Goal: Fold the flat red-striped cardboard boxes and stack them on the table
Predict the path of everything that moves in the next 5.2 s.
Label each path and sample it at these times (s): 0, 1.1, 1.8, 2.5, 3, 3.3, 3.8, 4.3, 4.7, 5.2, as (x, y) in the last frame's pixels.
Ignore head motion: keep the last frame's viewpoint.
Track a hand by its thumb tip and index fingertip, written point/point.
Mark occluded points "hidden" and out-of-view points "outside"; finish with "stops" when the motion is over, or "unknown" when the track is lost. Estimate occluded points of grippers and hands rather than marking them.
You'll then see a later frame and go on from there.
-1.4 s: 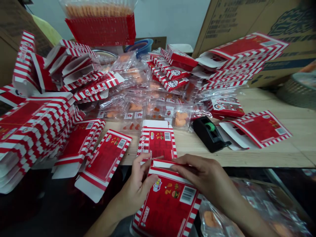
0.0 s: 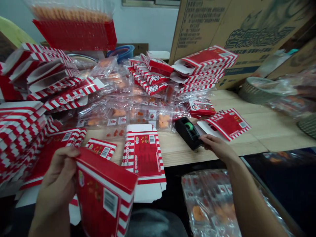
red-striped cardboard box: (103, 196) (136, 225) (84, 175) (82, 182) (79, 174) stops
red-striped cardboard box: (144, 160) (144, 160) (145, 162) (156, 165) (140, 193) (132, 195) (155, 182) (150, 194) (146, 203) (155, 205)
left hand: (75, 158)/(75, 155) (160, 207)/(164, 215) (103, 154)/(106, 138) (107, 155)/(98, 145) (140, 147)/(137, 149) (142, 156)/(129, 171) (142, 171)/(127, 141) (132, 173)/(132, 156) (131, 167)/(137, 166) (139, 178)/(146, 174)
right hand: (201, 137)/(202, 140) outside/(165, 212) (157, 157)/(159, 153) (170, 161)/(169, 150) (156, 187)/(152, 167) (143, 202)/(141, 172) (163, 186)/(156, 178) (176, 166)/(169, 162) (167, 173)/(162, 170) (163, 159)/(154, 158)

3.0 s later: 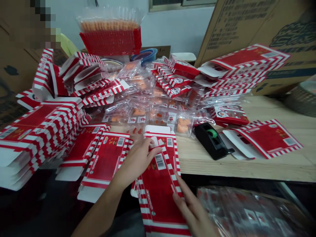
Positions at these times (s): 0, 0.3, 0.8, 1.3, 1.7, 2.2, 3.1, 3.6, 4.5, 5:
red-striped cardboard box: (159, 191) (153, 191) (178, 184) (170, 194) (168, 202) (178, 206) (176, 206) (178, 207) (177, 206) (144, 191)
left hand: (162, 147)/(157, 148) (163, 156)/(149, 168) (164, 170)/(150, 139) (152, 171)/(151, 154) (151, 165)/(156, 165) (158, 177)/(166, 174) (157, 179)/(157, 159) (161, 188)/(168, 168) (155, 180)/(165, 176) (121, 154)/(119, 154)
right hand: (174, 190)/(170, 169) (162, 201)/(159, 171) (184, 190)/(174, 180) (198, 173)/(190, 168) (189, 178)/(185, 173) (187, 163)/(175, 160) (181, 175)/(168, 167) (192, 181)/(178, 176) (192, 186)/(183, 177) (237, 144)/(233, 146)

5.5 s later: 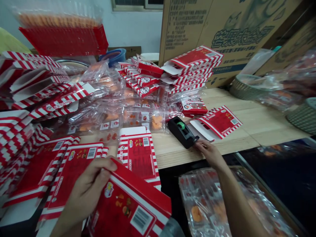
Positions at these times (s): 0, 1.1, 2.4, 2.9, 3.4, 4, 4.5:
red-striped cardboard box: (127, 205) (134, 227) (36, 165) stops
red-striped cardboard box: (139, 157) (139, 157) (136, 202) (140, 196) (153, 194) (148, 204) (151, 210)
left hand: (109, 169)/(114, 170) (132, 200)/(143, 210) (135, 155)/(122, 170) (129, 162)/(130, 164) (130, 186)/(126, 160) (122, 179)/(128, 170) (128, 186)/(135, 176)
right hand: (194, 139)/(196, 145) (149, 191)/(158, 207) (149, 206)/(145, 178) (136, 204)/(132, 187) (169, 171)/(172, 154) (165, 171)/(158, 165) (149, 179)/(155, 175)

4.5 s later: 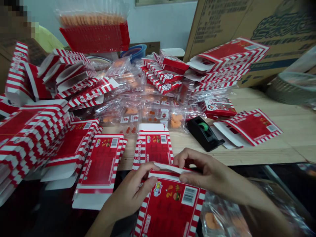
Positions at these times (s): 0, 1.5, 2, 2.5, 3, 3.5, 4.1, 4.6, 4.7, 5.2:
red-striped cardboard box: (170, 204) (174, 203) (170, 204) (145, 191) (154, 187) (170, 215) (171, 230) (97, 159) (96, 157) (101, 159)
red-striped cardboard box: (155, 146) (155, 146) (155, 146) (155, 146) (155, 146) (155, 146) (155, 146) (157, 161) (158, 161) (171, 175)
left hand: (152, 177)/(158, 169) (159, 180)/(160, 159) (144, 172)/(150, 165) (113, 156)/(113, 153) (134, 144)/(135, 140) (178, 176)/(186, 173) (197, 216)/(203, 213) (99, 120)/(95, 112) (106, 131)/(99, 121) (145, 143)/(148, 133)
right hand: (177, 174)/(182, 172) (179, 175)/(170, 177) (186, 192)/(178, 171) (222, 134)/(220, 135) (222, 142)/(221, 148) (209, 202)/(216, 209) outside/(199, 227) (167, 155)/(166, 149) (169, 153)/(169, 151) (186, 169)/(180, 157)

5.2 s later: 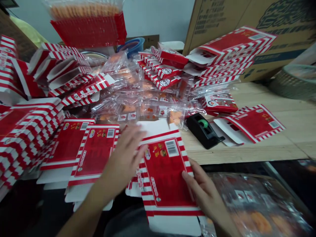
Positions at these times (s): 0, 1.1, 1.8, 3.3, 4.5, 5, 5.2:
red-striped cardboard box: (167, 176) (168, 188) (172, 195) (175, 208) (168, 207) (176, 216) (177, 219)
left hand: (141, 143)/(144, 132) (155, 170)/(135, 145) (147, 182)/(145, 157) (153, 173)/(153, 155) (158, 161)/(167, 162) (181, 173)/(191, 174) (184, 176)/(193, 179)
right hand: (183, 170)/(177, 156) (175, 181)/(176, 159) (195, 171)/(196, 152) (179, 172)/(170, 168) (224, 140)/(221, 143) (213, 161)/(206, 154) (201, 201)/(186, 154)

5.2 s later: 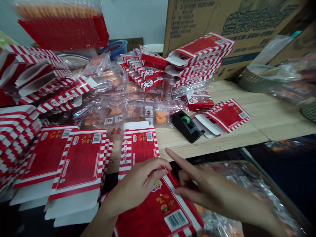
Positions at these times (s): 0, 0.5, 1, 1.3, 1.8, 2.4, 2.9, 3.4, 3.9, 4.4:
red-striped cardboard box: (156, 209) (118, 196) (48, 146) (36, 153) stops
red-striped cardboard box: (139, 146) (139, 146) (148, 156) (144, 178) (132, 197) (128, 198) (149, 191) (137, 200) (133, 207) (135, 204)
left hand: (166, 170)/(174, 171) (95, 143)/(105, 139) (72, 147)/(65, 130) (114, 146)/(120, 137) (144, 151)/(138, 164) (137, 154)/(135, 149) (139, 175)/(133, 149) (124, 162)/(130, 158) (137, 168)/(142, 167) (143, 177)/(139, 159)
right hand: (182, 190)/(167, 149) (152, 162)/(149, 159) (160, 146)/(162, 145) (164, 161)/(157, 152) (154, 198)/(153, 165) (155, 192)/(147, 179) (179, 165)/(179, 150) (170, 157)/(167, 146) (153, 167)/(152, 164) (153, 164)/(155, 167)

